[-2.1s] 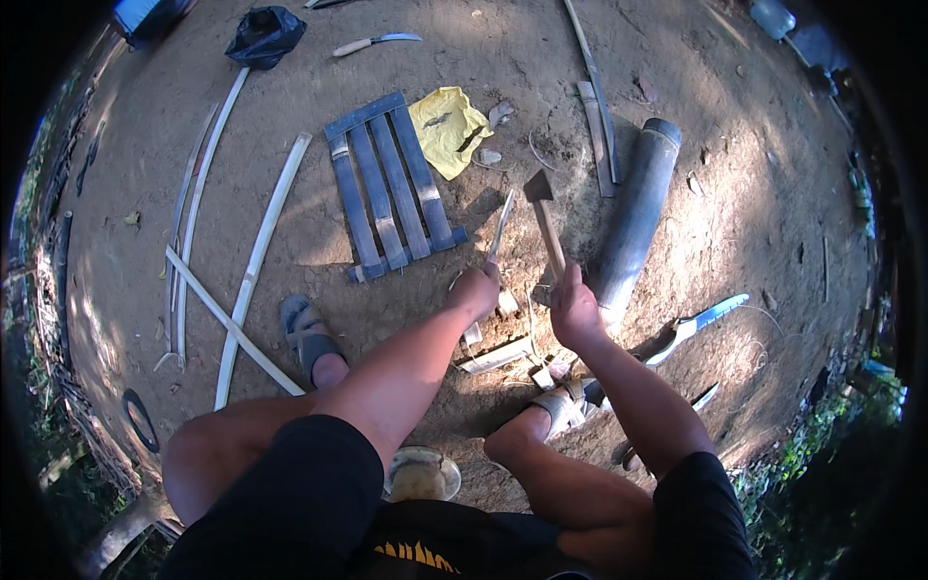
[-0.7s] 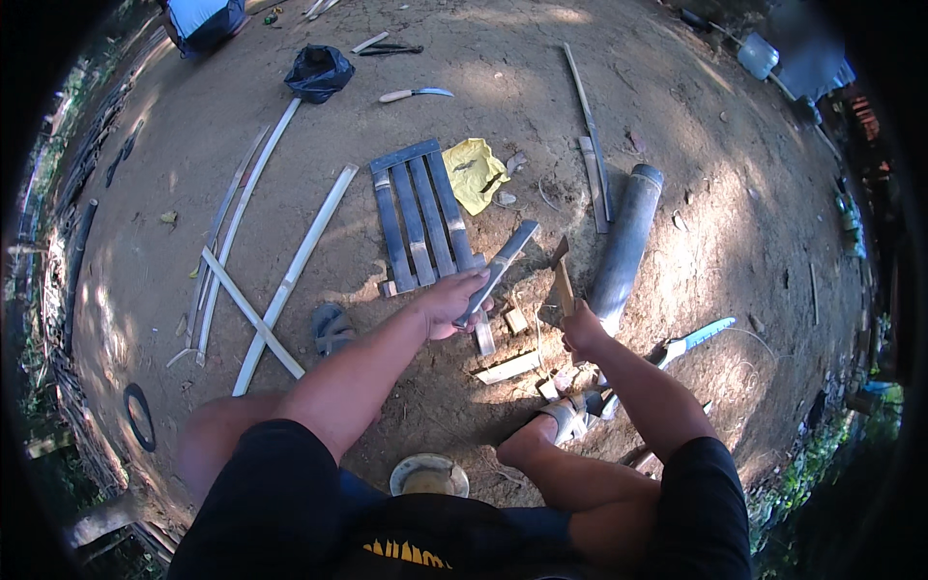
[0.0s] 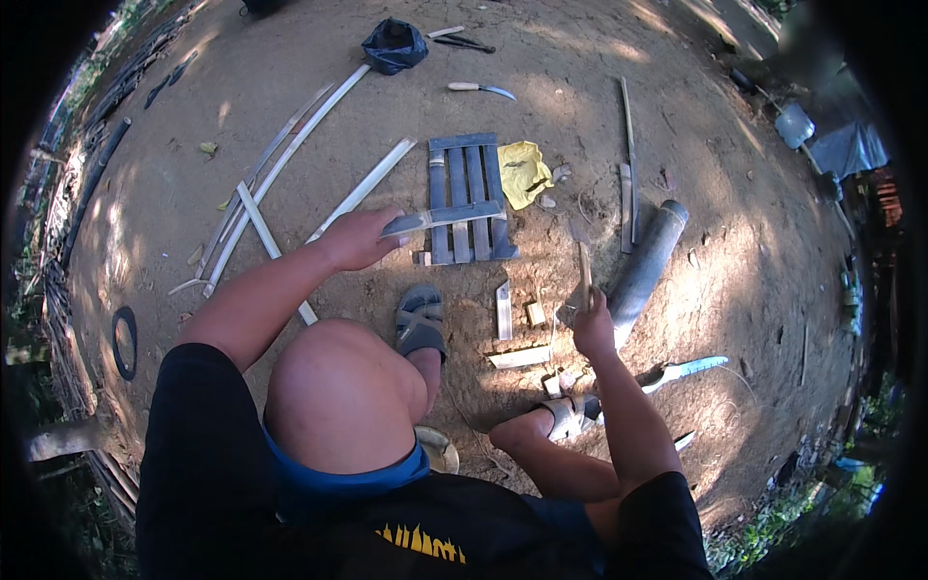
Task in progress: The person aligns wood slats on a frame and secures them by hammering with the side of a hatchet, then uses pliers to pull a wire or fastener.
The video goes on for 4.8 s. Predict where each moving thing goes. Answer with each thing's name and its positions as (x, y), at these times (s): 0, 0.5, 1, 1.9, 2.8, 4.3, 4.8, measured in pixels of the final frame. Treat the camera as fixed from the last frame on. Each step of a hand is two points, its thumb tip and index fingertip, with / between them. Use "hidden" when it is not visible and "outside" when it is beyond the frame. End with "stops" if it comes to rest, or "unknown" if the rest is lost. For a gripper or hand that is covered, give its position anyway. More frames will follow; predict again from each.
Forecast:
wooden-handled hatchet: (584, 264) (513, 275) stops
short dark bamboo slat: (442, 217) (459, 254) (459, 280) (477, 214) (443, 205) stops
left hand: (400, 241)/(395, 222) (460, 292)/(451, 287) (424, 296)/(419, 286) (417, 263)/(417, 245) (414, 223)/(409, 202) (408, 225)/(411, 210) (392, 219)/(396, 203)
right hand: (579, 316)/(593, 291) (490, 302)/(509, 282) (484, 313)/(484, 286) (495, 240)/(498, 222) (471, 219)/(463, 201) stops

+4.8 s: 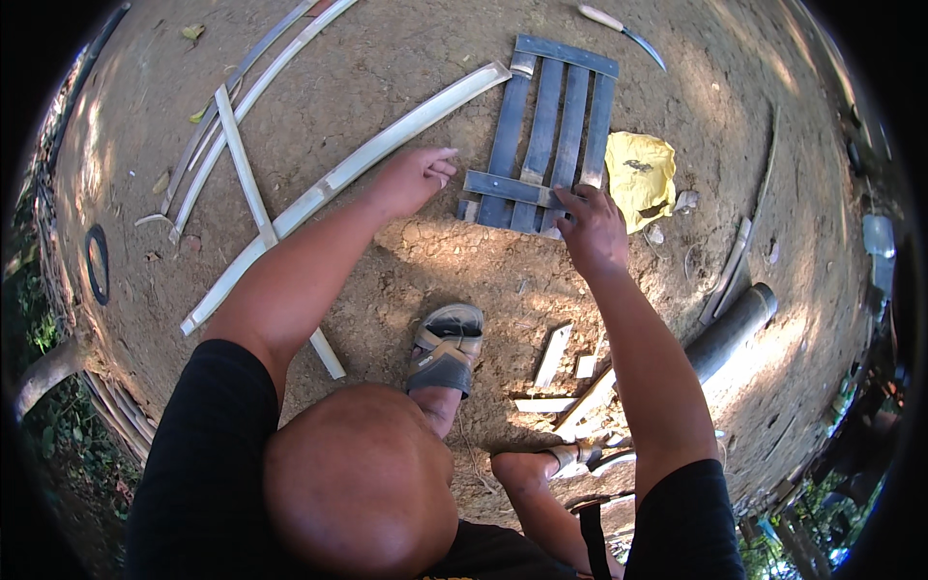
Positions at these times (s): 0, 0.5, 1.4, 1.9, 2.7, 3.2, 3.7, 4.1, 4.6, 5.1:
wooden-handled hatchet: (592, 396) (592, 396) (622, 367) (508, 249) (489, 215) (471, 221) (504, 204) (514, 206) (490, 223) (626, 311)
short dark bamboo slat: (528, 193) (542, 198) (544, 195) (547, 197) (531, 193) (548, 197) (534, 194) (536, 192) (553, 195) (541, 186)
left hand: (443, 180)/(454, 152) (466, 222)/(468, 204) (481, 176)/(462, 180) (489, 179)/(468, 186) (489, 180)/(470, 188) (491, 181)/(469, 193) (492, 183)/(470, 194) (485, 178)/(464, 190) (490, 181)/(468, 192) (482, 183)/(474, 190)
right hand: (560, 220)/(560, 189) (590, 268)/(609, 238) (586, 398)/(611, 390) (526, 302)/(541, 271) (527, 277)/(549, 239) (527, 276)/(547, 245) (528, 269)/(538, 263) (529, 264)/(535, 268) (522, 272)/(535, 257) (595, 337)/(619, 327)

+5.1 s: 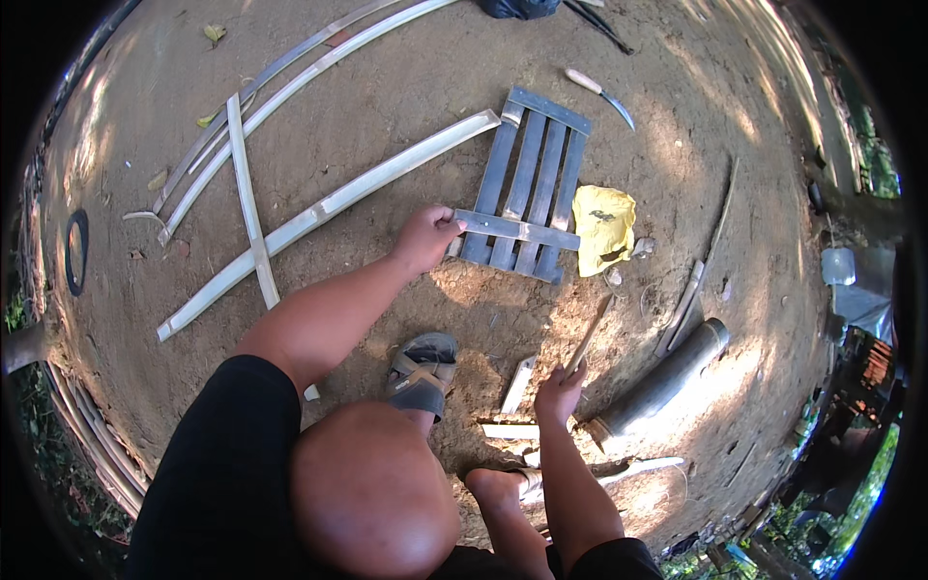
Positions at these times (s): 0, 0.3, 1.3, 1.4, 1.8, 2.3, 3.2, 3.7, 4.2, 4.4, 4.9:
wooden-handled hatchet: (589, 336) (582, 353) (567, 376) stops
short dark bamboo slat: (516, 231) (513, 233) (485, 233) (489, 227) (598, 271) (599, 280) (599, 280) (599, 280) (599, 280) (595, 279) (585, 284)
dark metal pincer pliers: (599, 25) (599, 25) (599, 25) (599, 25) (599, 25) (599, 25) (600, 32) (650, 54) (693, 374) (604, 480) (578, 492)
left hand: (464, 225)/(455, 230) (459, 225)/(452, 232) (457, 266)/(422, 201) (457, 266)/(422, 201) (444, 161)/(414, 125) (455, 96)/(415, 69) (467, 111)/(413, 79) (468, 109)/(417, 77) (540, 152)/(530, 112) (594, 311)/(598, 285) (591, 296)/(583, 271)
right hand: (557, 369)/(579, 360) (553, 396)/(583, 379) (506, 261)/(512, 242) (508, 258)/(519, 240) (584, 299)/(603, 286) (606, 246)/(632, 228) (621, 69)/(633, 64) (666, 73)/(679, 79) (715, 379)/(694, 372) (619, 447)/(598, 445) (535, 530)/(537, 500)

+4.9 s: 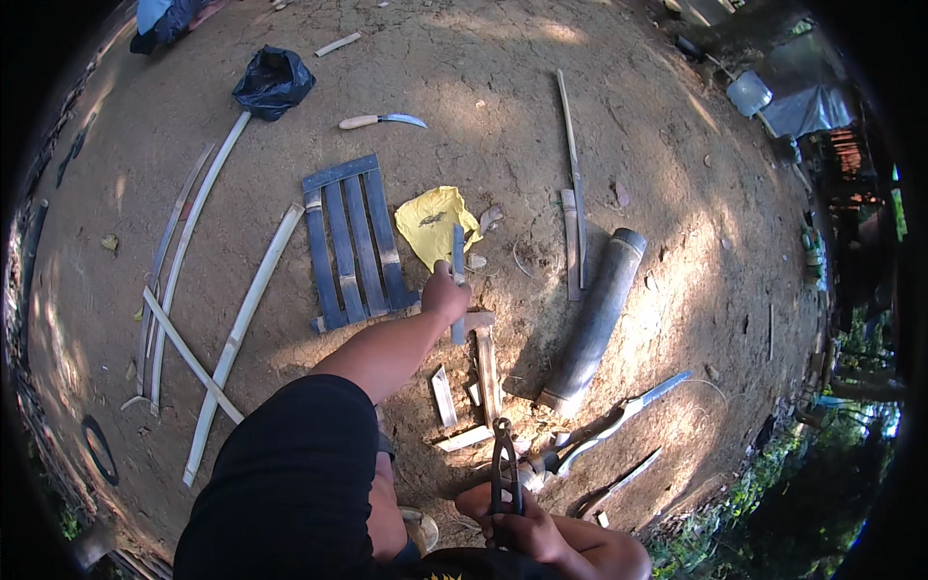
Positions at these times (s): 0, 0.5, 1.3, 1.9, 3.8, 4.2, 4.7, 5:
short dark bamboo slat: (458, 280) (510, 311) hidden hidden outside outside hidden (133, 330)
dark metal pincer pliers: (505, 471) (555, 557) hidden hidden outside outside outside (485, 468)
left hand: (467, 287)/(449, 270) (462, 380)/(486, 286) unknown
right hand: (496, 518)/(492, 489) (510, 534)/(529, 514) outside outside outside outside outside/(537, 572) (500, 480)/(505, 448)

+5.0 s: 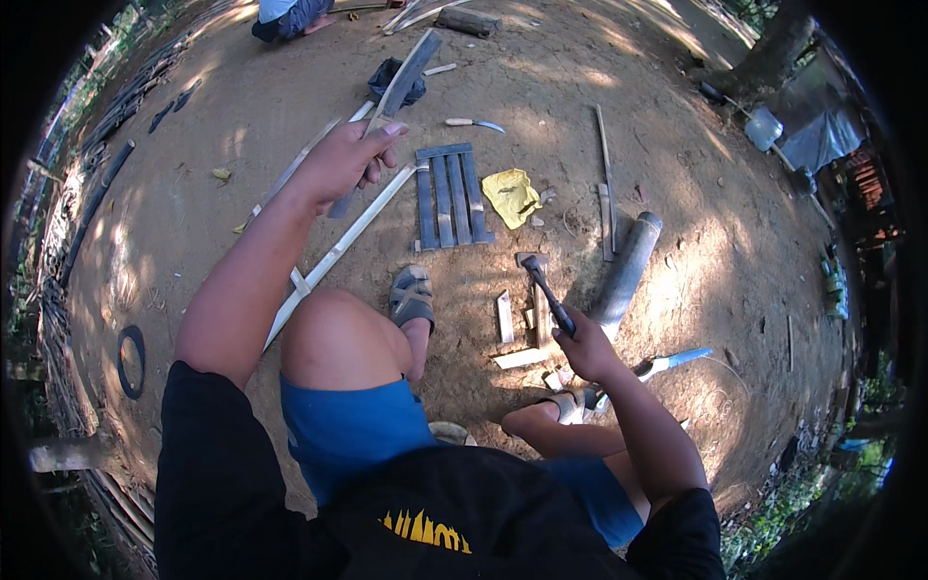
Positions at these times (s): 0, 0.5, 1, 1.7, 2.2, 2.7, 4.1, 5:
short dark bamboo slat: (386, 113) (404, 234) (420, 239) (461, 231) (453, 233) (472, 239) (452, 234) (452, 227)
dark metal pincer pliers: (548, 296) (492, 311) (531, 302) (575, 258) stops
left hand: (395, 128)/(403, 137) (411, 243)/(407, 259) (410, 261)/(403, 246) (450, 241)/(453, 224) (419, 243)/(416, 226) (451, 286)/(444, 280) (416, 243)/(410, 232) (419, 228)/(412, 211)
right hand: (556, 332)/(560, 313) (500, 345)/(502, 328) (524, 330)/(534, 324) (508, 278)/(527, 255) (490, 250)/(502, 231) (474, 239)/(491, 238) (490, 247)/(502, 231) (497, 270)/(504, 253)

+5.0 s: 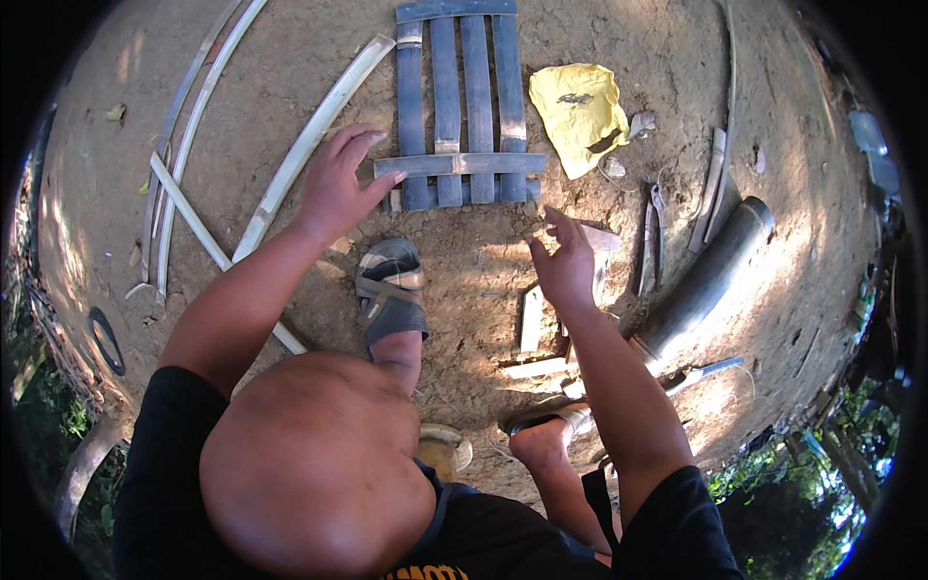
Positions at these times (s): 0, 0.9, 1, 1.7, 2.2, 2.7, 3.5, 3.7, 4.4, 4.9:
small metal nail: hidden hidden hidden (478, 357) (455, 383) (456, 375) (511, 149) (511, 147) (501, 159) (500, 158)
left hand: (397, 172)/(382, 136) (374, 249)/(371, 221) (382, 266)/(379, 238) (474, 365)/(472, 348) (446, 390)/(457, 372) (453, 391)/(459, 367) (517, 154)/(509, 149) (514, 148)/(506, 142) (501, 158)/(497, 154) (502, 157)/(498, 152)
right hand: (533, 240)/(548, 209) (487, 260)/(475, 250) (491, 261)/(474, 252) (479, 367)/(490, 351) (463, 396)/(471, 372) (465, 383)/(472, 357) (557, 317)/(570, 305) (545, 292)/(554, 281) (520, 182)/(547, 154) (518, 181)/(546, 154)

